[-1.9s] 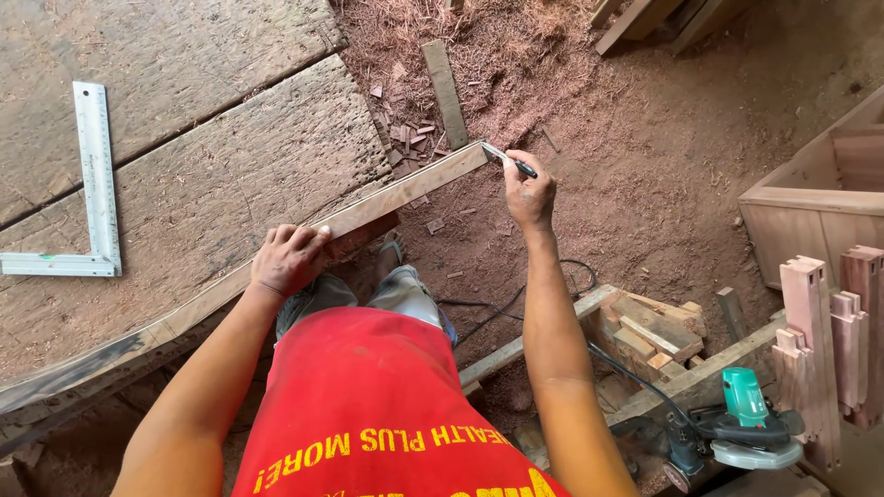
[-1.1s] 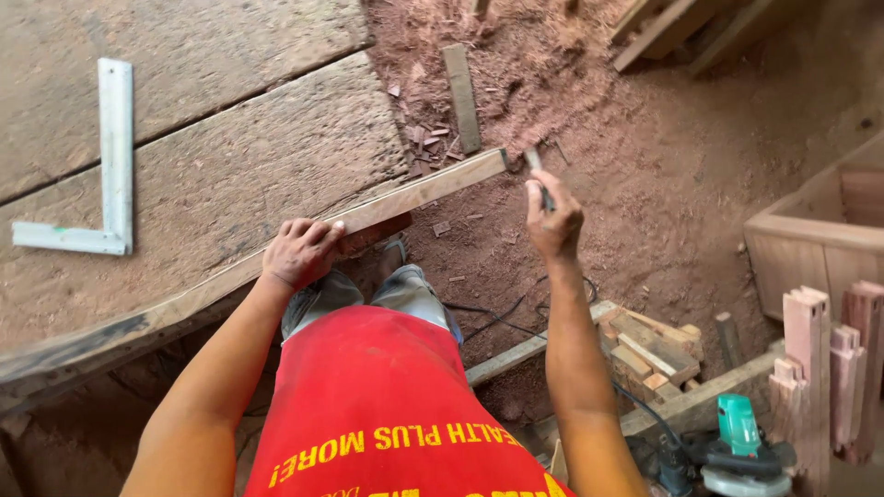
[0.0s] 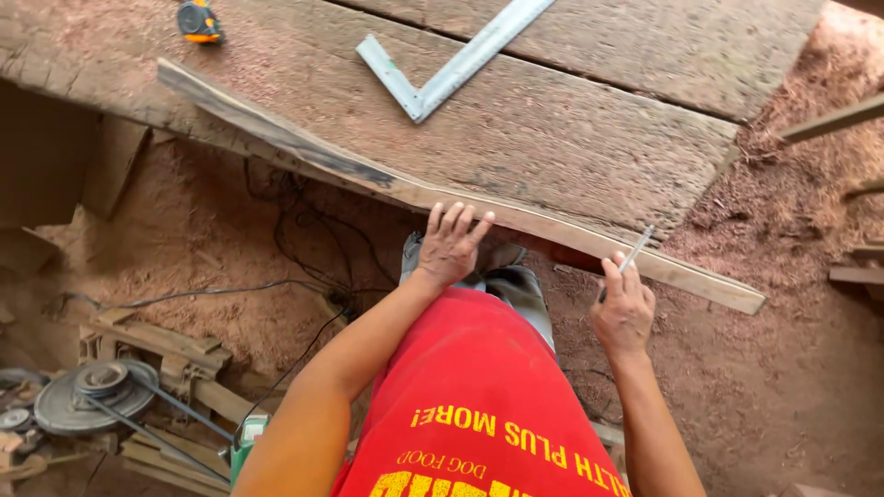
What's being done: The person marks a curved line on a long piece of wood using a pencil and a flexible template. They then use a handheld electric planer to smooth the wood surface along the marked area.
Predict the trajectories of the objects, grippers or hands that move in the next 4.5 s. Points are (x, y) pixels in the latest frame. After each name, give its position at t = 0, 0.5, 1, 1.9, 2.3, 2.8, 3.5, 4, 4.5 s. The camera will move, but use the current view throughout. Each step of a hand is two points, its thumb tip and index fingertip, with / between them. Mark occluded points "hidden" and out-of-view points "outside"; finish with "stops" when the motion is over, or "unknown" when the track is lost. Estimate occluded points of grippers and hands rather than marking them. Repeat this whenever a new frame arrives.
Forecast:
thin curved wooden template strip: (445, 202) (430, 191) (420, 191) stops
black and silver pen: (626, 262) (558, 197) (524, 183) (621, 226) (649, 250) (621, 244) (716, 290) (758, 308) (735, 293)
left hand: (475, 239)/(488, 213) (466, 236)/(483, 209) (462, 233)/(478, 207) (462, 237)/(480, 210) (458, 236)/(479, 211) (454, 236)/(476, 211) stops
right hand: (602, 283)/(606, 260) (558, 199)/(556, 187) (513, 176)/(517, 178) (613, 217)/(613, 223) (644, 241)/(642, 250) (615, 235)/(614, 237) (718, 285)/(709, 289) (759, 303)/(751, 306) (736, 288)/(721, 291)

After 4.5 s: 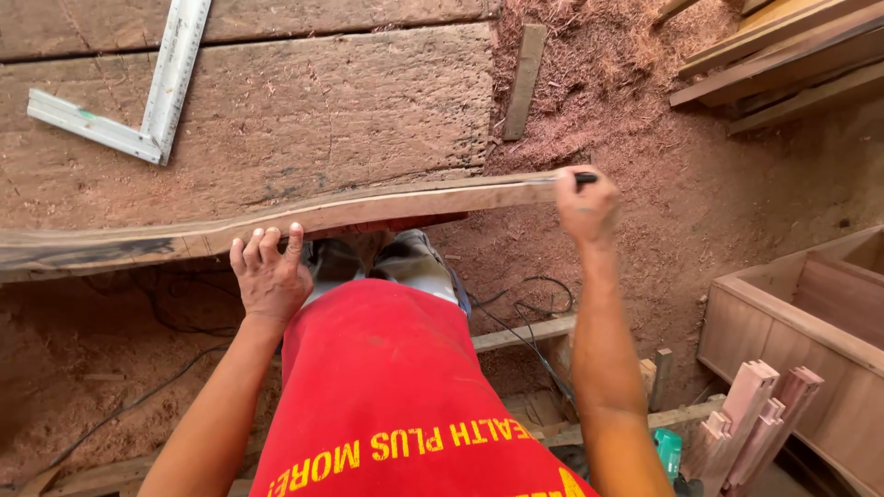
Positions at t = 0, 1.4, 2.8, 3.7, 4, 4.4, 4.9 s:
thin curved wooden template strip: (228, 239) (211, 247) (162, 229) (129, 249) (108, 243) (106, 241) (111, 230)
black and silver pen: (569, 179) (578, 146) (304, 187) outside outside outside outside
left hand: (294, 264)/(298, 230) (276, 256)/(285, 227) (40, 249)/outside (46, 249)/outside (41, 245)/outside (43, 246)/outside (31, 241)/outside
right hand: (567, 175)/(559, 183) (559, 148)/(565, 132) (322, 237)/(308, 212) outside outside outside outside

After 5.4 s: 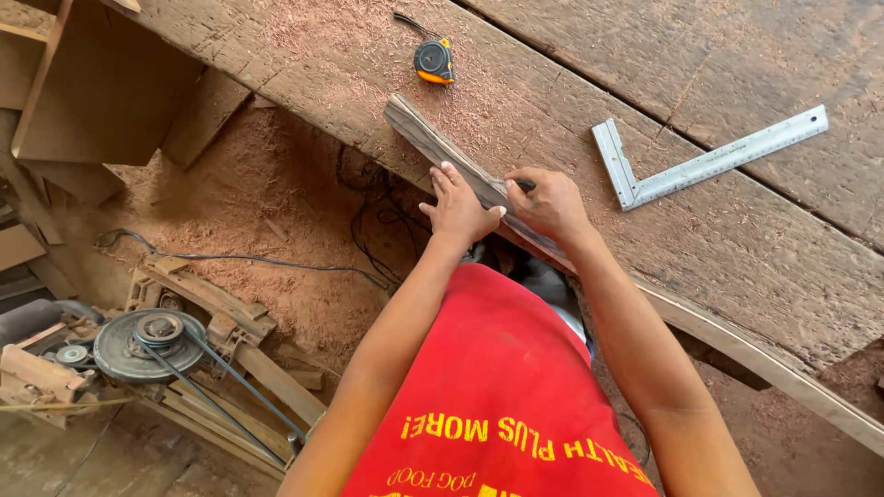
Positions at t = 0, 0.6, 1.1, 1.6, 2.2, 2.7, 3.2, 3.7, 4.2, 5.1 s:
thin curved wooden template strip: (608, 283) (604, 286) (602, 280) (600, 280) (597, 279) (607, 285) (596, 282) stops
black and silver pen: (518, 184) (556, 215) (519, 188) (513, 189) (572, 221) (599, 250) (644, 286) (635, 280) (736, 379) (565, 426)
left hand: (503, 213)/(440, 164) (499, 214)/(436, 164) (498, 214)/(436, 165) (499, 215)/(436, 165) (497, 214)/(433, 163) (492, 209)/(430, 159) (487, 208)/(425, 155) (486, 206)/(423, 151) (484, 206)/(423, 150) (538, 261)/(553, 238)
right hand: (512, 186)/(508, 179) (545, 210)/(543, 204) (511, 188)/(510, 181) (506, 187)/(504, 181) (561, 217)/(560, 214) (590, 244)/(587, 241) (639, 280)/(635, 275) (631, 273)/(628, 270) (739, 380)/(738, 367) (573, 425)/(567, 420)

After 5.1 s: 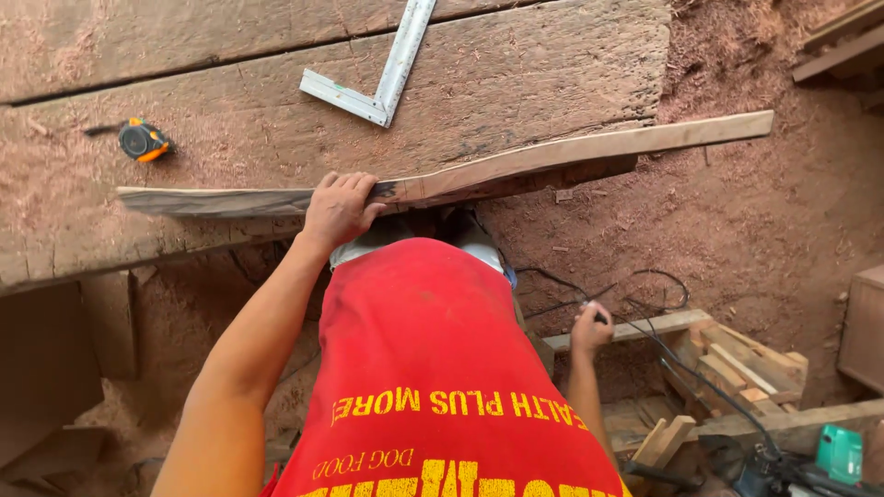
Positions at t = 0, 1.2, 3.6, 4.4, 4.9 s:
thin curved wooden template strip: (439, 182) outside hidden (131, 141) (164, 200)
black and silver pen: (593, 309) (408, 370) (441, 345) hidden hidden
left hand: (383, 207)/(373, 180) outside unknown
right hand: (596, 302)/(591, 303) (410, 360)/(417, 358) (446, 337)/(447, 333) unknown

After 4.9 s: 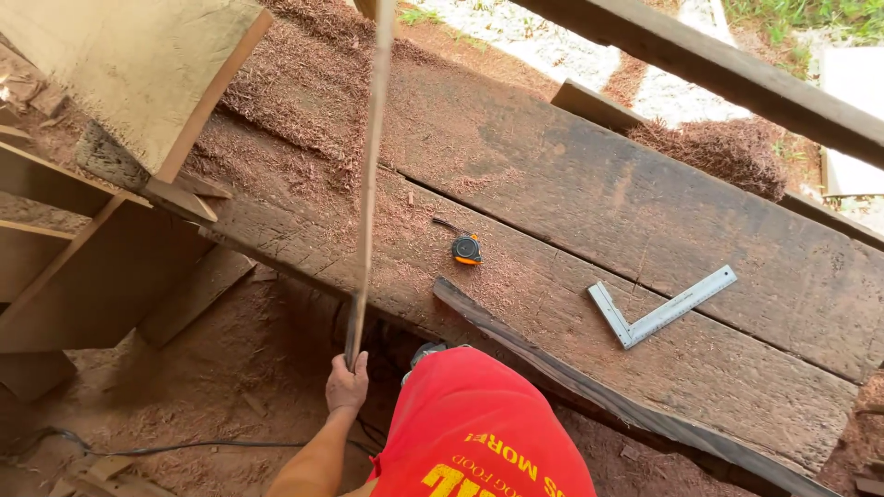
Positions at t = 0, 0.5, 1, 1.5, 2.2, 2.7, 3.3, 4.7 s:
thin curved wooden template strip: (363, 248) (315, 240) (321, 168) (365, 127) stops
long dark curved wood piece: (608, 400) (608, 400) (608, 400) (608, 400) (608, 400) (608, 400) (638, 369) (725, 424)
black and silver pen: hidden hidden (515, 492) (474, 486) (458, 481) (479, 486) (459, 488) hidden
metal try square: (666, 312) (666, 312) (666, 312) (630, 254) (513, 140) (483, 139) (534, 158) (534, 158)
left hand: (361, 349)/(344, 352) (342, 323)/(332, 335) (358, 244)/(336, 232) (568, 260)/(588, 242) (443, 179)/(450, 156) (416, 163)/(417, 151) (531, 316)/(557, 298) (681, 410)/(661, 408)

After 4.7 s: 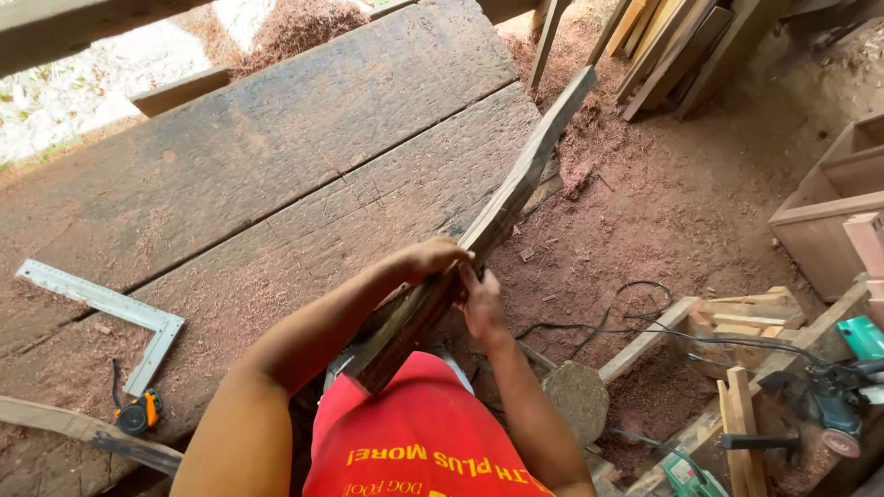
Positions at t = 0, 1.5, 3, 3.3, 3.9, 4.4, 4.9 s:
long dark curved wood piece: (497, 221) (554, 218) (494, 279) (424, 265) (346, 232) (321, 237) (315, 200)
black and silver pen: hidden (514, 218) hidden hidden (498, 214) (505, 212) (586, 318)
left hand: (469, 252)/(467, 262) (509, 315)/(504, 241) (495, 293)/(500, 318) (429, 278)/(452, 295) (362, 309)/(380, 315) (375, 262)/(360, 239) (401, 209)/(392, 183)
right hand: (469, 262)/(461, 265) (566, 217)/(544, 204) unknown

